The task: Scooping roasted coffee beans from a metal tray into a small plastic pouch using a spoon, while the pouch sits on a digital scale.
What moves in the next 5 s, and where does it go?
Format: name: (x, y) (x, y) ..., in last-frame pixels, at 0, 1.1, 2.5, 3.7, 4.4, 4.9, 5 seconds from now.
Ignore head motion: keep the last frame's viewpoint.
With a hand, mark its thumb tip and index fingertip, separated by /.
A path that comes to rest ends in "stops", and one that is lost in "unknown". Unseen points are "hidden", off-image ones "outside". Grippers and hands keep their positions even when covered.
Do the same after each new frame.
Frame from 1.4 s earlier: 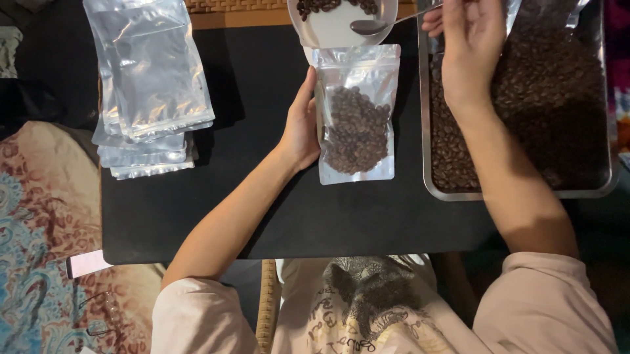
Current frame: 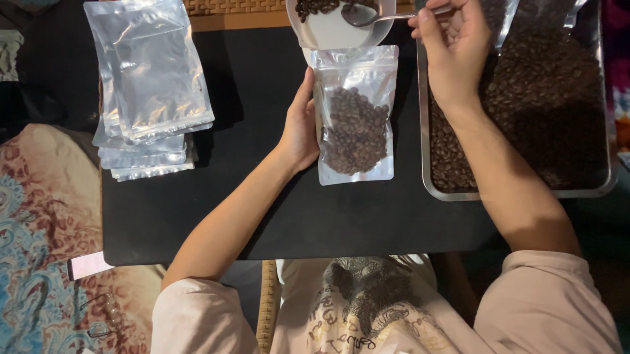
metal spoon: (386, 18) (387, 24) (344, 20) stops
left hand: (312, 71)/(356, 76) (310, 71)/(357, 77) (310, 72)/(357, 78) (311, 63)/(355, 79) (314, 73)/(366, 87) (319, 74)/(369, 88) (320, 75)/(370, 90)
right hand: (425, 9)/(430, 8) outside (356, 267)/(333, 232) (354, 205)/(347, 199) (365, 43)/(363, 36) (386, 49)/(349, 43) (387, 52)/(350, 45)

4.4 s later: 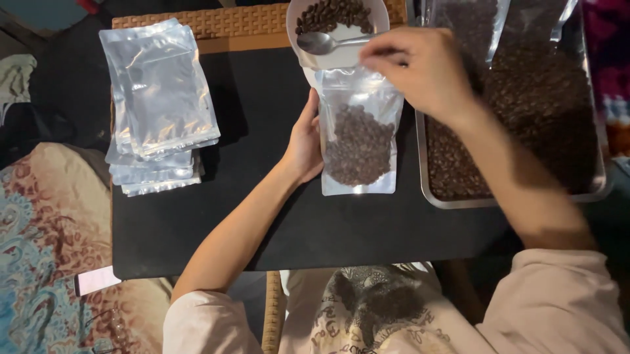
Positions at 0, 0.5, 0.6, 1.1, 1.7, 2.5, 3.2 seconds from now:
metal spoon: (342, 42) (342, 42) (342, 42) (342, 42) (342, 42) (342, 43) (377, 32)
right hand: (362, 63)/(360, 56) (382, 67)/(347, 63) (383, 70)/(348, 64) (357, 73)/(343, 69) (365, 72)/(345, 60) (390, 51)/(384, 37) (412, 23)/(408, 21)

